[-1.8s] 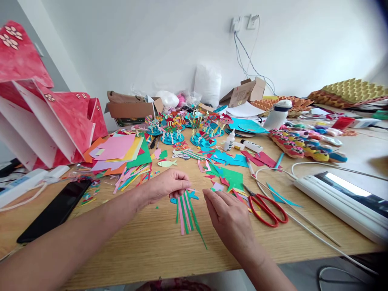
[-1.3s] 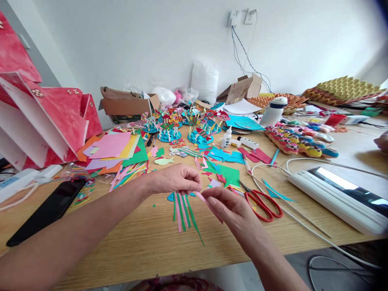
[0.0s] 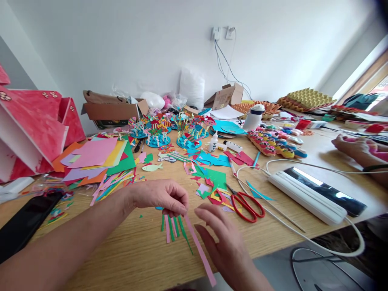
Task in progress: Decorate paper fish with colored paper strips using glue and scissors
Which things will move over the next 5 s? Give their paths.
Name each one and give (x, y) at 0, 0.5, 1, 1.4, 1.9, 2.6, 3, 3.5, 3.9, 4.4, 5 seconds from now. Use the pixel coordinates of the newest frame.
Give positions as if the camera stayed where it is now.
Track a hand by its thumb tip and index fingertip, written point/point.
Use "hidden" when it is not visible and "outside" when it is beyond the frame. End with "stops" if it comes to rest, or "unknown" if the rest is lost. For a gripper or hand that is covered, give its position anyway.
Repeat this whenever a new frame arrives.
pink paper strip: (200, 249) (195, 231) (189, 218) (180, 210) (179, 211) (180, 212) (181, 217) stops
left hand: (187, 214)/(182, 216) (188, 204)/(183, 208) (180, 196)/(179, 199) (177, 194)/(175, 197) (176, 194)/(175, 197) (175, 194)/(174, 195) (175, 193)/(176, 196) (174, 190)/(175, 193) (169, 197)/(174, 204) (173, 209)/(179, 206) (172, 210)/(179, 209)
right hand: (204, 224)/(194, 212) (196, 225)/(188, 224) (192, 218)/(187, 221) (185, 216)/(182, 219) (183, 213)/(179, 219) (183, 214)/(181, 220) (186, 219)/(182, 224) (188, 208)/(183, 214) (186, 204)/(181, 209) (184, 196)/(177, 202) (181, 196)/(175, 201)

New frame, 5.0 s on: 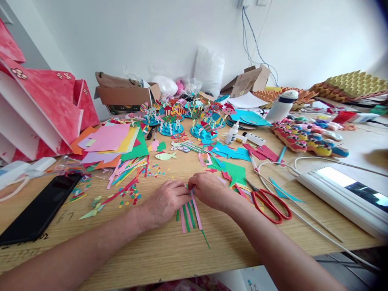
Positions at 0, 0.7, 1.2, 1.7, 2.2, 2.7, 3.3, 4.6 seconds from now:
blue paper fish with green and pink stripes: (187, 205) (184, 197) (183, 196) (182, 196) (182, 195) (183, 195) (184, 194) (178, 183)
pink paper strip: (196, 210) (196, 209) (197, 207) (197, 206) (197, 206) (197, 208) (197, 209) (191, 198)
left hand: (187, 201)/(194, 201) (164, 182)/(178, 186) (164, 181)/(177, 185) (164, 181)/(177, 186) (165, 182)/(178, 183) (164, 182)/(177, 183) (170, 197)/(171, 195) (176, 186)/(178, 175)
right hand: (197, 188)/(189, 192) (195, 187)/(189, 191) (193, 185)/(187, 189) (194, 181)/(188, 186) (197, 183)/(191, 184) (197, 182)/(194, 186) (199, 184)/(196, 187) (195, 175)/(187, 174)

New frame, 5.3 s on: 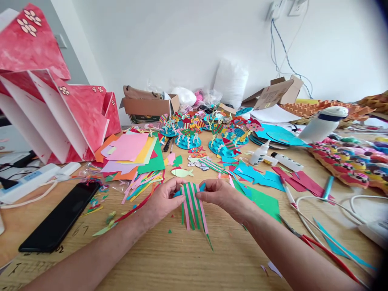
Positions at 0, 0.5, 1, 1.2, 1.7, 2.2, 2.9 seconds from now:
blue paper fish with green and pink stripes: (191, 194) (187, 186) (192, 180) (196, 178) (209, 171) (211, 157) hidden
pink paper strip: (203, 212) (198, 205) (199, 203) (200, 202) (213, 191) (219, 171) hidden
left hand: (189, 197)/(189, 186) (188, 192)/(187, 180) (193, 189)/(194, 177) (195, 187)/(195, 176) (192, 174)/(192, 168) (188, 188)/(190, 196) (190, 193)/(191, 200)
right hand: (195, 196)/(198, 199) (194, 189)/(195, 189) (196, 182)/(201, 187) (199, 181)/(203, 185) (218, 174)/(220, 179) (217, 156)/(221, 160) unknown

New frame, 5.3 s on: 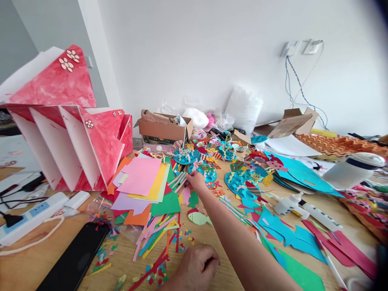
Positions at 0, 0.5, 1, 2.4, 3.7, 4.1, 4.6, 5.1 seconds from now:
light green paper fish: (198, 218) (198, 218) (198, 218) (219, 240) (226, 277) stops
red paper fish: hidden hidden hidden hidden (199, 216) (200, 225) (196, 226) (196, 226)
left hand: (211, 263)/(220, 270) (214, 266)/(220, 271) (210, 255)/(219, 255) (213, 240)/(211, 239) (196, 224)/(201, 223) (194, 233)/(202, 232) (192, 234)/(202, 235) (187, 222)/(192, 227)
right hand: (186, 175)/(187, 175) (188, 180)/(190, 177) (225, 230)/(220, 233) (230, 253)/(227, 236) (235, 260)/(231, 264) (224, 243)/(218, 240) (192, 203)/(192, 196) unknown

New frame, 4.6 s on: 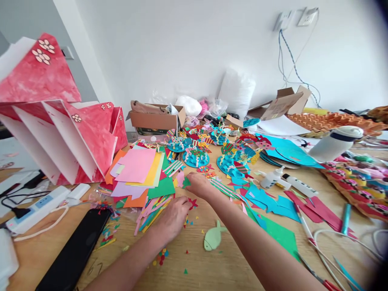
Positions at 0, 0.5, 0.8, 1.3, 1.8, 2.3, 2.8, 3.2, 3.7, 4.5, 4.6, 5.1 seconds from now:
dark green paper fish: (186, 183) (186, 185) (187, 186) (188, 187) (187, 189) (187, 190) (189, 185) (202, 195) (237, 265) (229, 267) stops
left hand: (186, 210)/(195, 210) (180, 201)/(185, 205) (180, 194)/(186, 183) (185, 191)/(184, 177) (184, 192)/(186, 183) (179, 194)/(183, 187) (186, 192)/(185, 181) (198, 194)/(195, 187) (186, 206)/(190, 203) (183, 183)/(184, 179) (184, 183)/(184, 178) (180, 178)/(183, 175)

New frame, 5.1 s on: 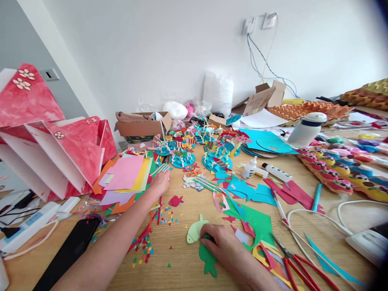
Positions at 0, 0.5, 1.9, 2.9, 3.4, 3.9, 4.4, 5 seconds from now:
dark green paper fish: (208, 255) (208, 256) (208, 256) (209, 256) (207, 232) (186, 218) (161, 214) (159, 216)
yellow paper fish: hidden hidden (170, 179) (169, 189) stops
pink paper fish: hidden hidden (168, 185) (173, 179) stops
left hand: (166, 179)/(169, 176) (162, 178)/(166, 178) (167, 181)/(168, 180) (160, 191)/(167, 192) (187, 213)/(191, 212) (181, 223)/(185, 212) (159, 218)/(163, 211) (159, 221)/(160, 217)
right hand: (205, 241)/(201, 242) (206, 240)/(201, 241) (205, 240)/(201, 241) (206, 240)/(202, 242) (209, 219)/(211, 225) (214, 227)/(209, 222) (205, 227)/(197, 225) (205, 228)/(199, 226)

